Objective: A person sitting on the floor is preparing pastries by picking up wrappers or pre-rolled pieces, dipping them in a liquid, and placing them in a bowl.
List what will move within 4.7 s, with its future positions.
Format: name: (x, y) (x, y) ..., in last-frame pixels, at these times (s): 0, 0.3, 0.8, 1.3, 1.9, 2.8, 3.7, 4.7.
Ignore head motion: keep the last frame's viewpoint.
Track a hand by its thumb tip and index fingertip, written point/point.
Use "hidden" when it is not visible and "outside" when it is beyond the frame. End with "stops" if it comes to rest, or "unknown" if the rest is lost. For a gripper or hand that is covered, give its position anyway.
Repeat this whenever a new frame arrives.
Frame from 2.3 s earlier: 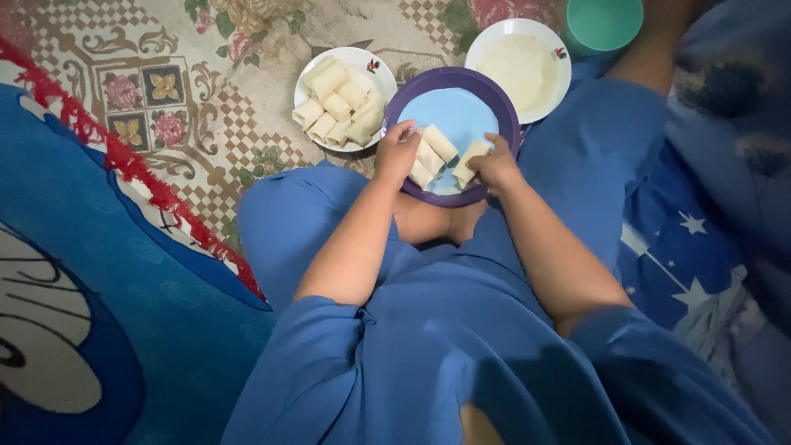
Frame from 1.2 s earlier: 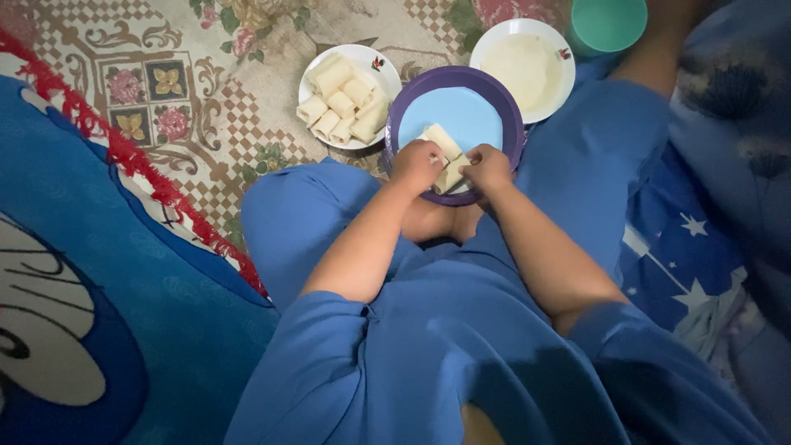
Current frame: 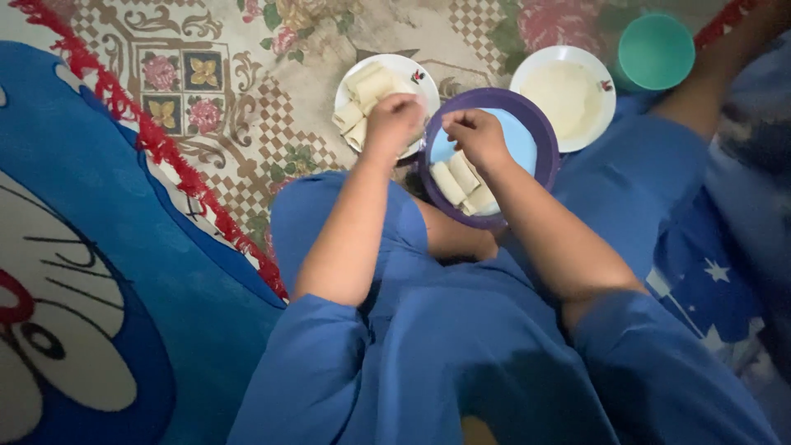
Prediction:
pale rolled pastry: (373, 87) (373, 87) (361, 85) (366, 85) (454, 126) (481, 163) (448, 123) (446, 129)
left hand: (417, 107)/(418, 98) (356, 104)/(355, 106) (337, 89)/(355, 102) (342, 86)/(355, 97) (447, 126)/(443, 121) (482, 159)/(472, 163) (429, 136)/(426, 123) (434, 138)/(434, 120)
right hand: (446, 126)/(445, 123) (401, 99)/(400, 92) (373, 86)/(366, 79) (368, 94)/(376, 77) (448, 131)/(450, 120) (482, 172)/(481, 157) (453, 123)/(457, 111) (453, 126)/(454, 105)

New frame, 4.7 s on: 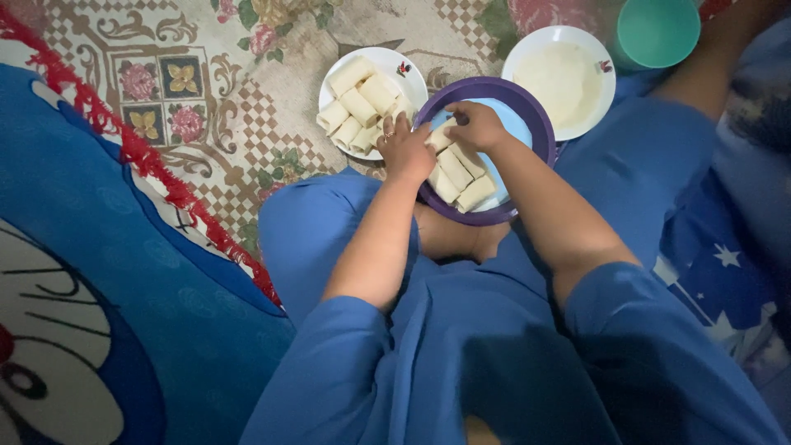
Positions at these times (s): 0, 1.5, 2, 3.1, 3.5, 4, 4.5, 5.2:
pale rolled pastry: (399, 112) (399, 112) (399, 112) (408, 131) (406, 106) (477, 168) (497, 168) (501, 175)
left hand: (429, 147)/(428, 129) (460, 151)/(462, 150) (363, 113)/(360, 109) (374, 90)/(381, 103) (408, 109)/(403, 108) (472, 159)/(462, 150) (480, 163)/(468, 151) (468, 196)/(470, 185)
right hand: (448, 132)/(448, 111) (470, 138)/(468, 140) (408, 121)/(406, 118) (397, 101)/(404, 86) (412, 109)/(414, 98) (477, 171)/(477, 156) (494, 169)/(499, 155) (504, 182)/(501, 167)

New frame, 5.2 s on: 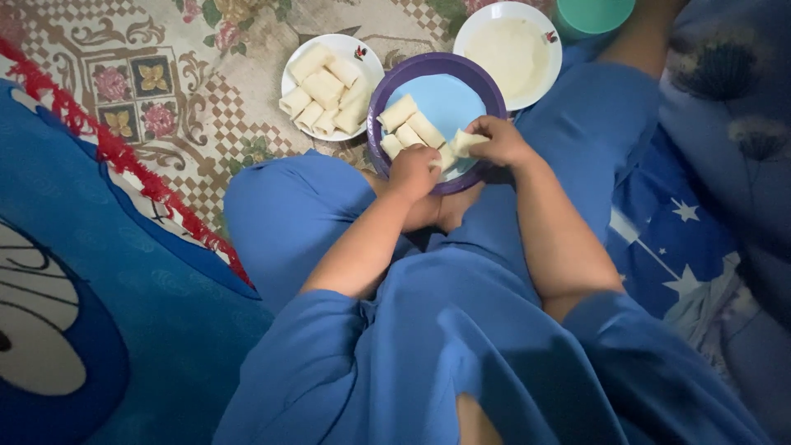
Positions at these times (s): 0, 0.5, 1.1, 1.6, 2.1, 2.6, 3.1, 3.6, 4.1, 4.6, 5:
pale rolled pastry: (444, 158) (444, 158) (444, 158) (444, 158) (441, 154) (428, 171) stops
pale rolled pastry: (467, 143) (458, 137) (454, 138) (453, 139) (454, 135) (451, 138) stops
pale rolled pastry: (323, 87) (323, 87) (323, 87) (323, 87) (323, 87) (323, 87) (323, 87) (319, 83) (334, 89) (421, 120) (441, 100)
left hand: (437, 167)/(439, 157) (436, 169)/(439, 157) (438, 170)/(439, 156) (439, 172)/(439, 156) (438, 160)/(441, 148) (383, 106)/(384, 96) (306, 90)/(307, 95) (317, 78)/(322, 89) (341, 81)/(336, 82) (414, 130)/(405, 123) (412, 137)/(401, 112)
right hand: (472, 151)/(468, 137) (460, 142)/(466, 124) (458, 144)/(458, 131) (457, 144)/(461, 131) (455, 159)/(453, 133) (395, 102)/(400, 96) (342, 99)/(344, 92) (334, 99)/(342, 89) (342, 93)/(349, 81) (431, 120)/(434, 105) (443, 100)/(451, 86)

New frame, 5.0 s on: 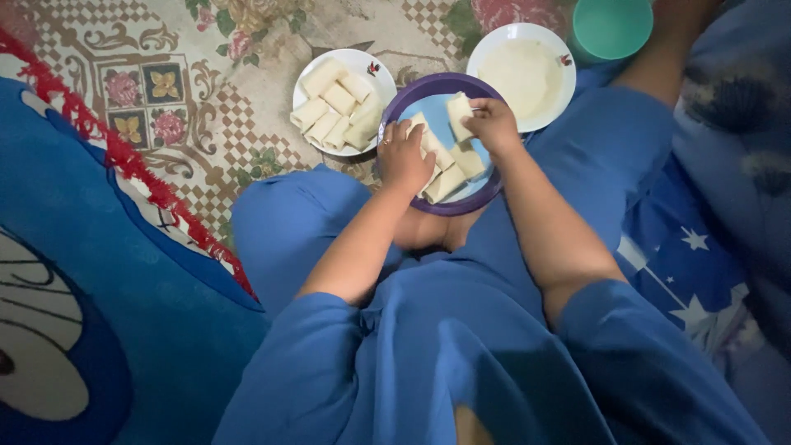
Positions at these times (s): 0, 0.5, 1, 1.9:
pale rolled pastry: (461, 117) (444, 128) stops
left hand: (431, 152)/(421, 128) (430, 163)/(421, 134) (435, 161)/(432, 133) (447, 167)/(451, 150)
right hand: (463, 118)/(471, 104) (452, 131)/(451, 117) (475, 128)/(474, 119) (468, 141)/(463, 136)

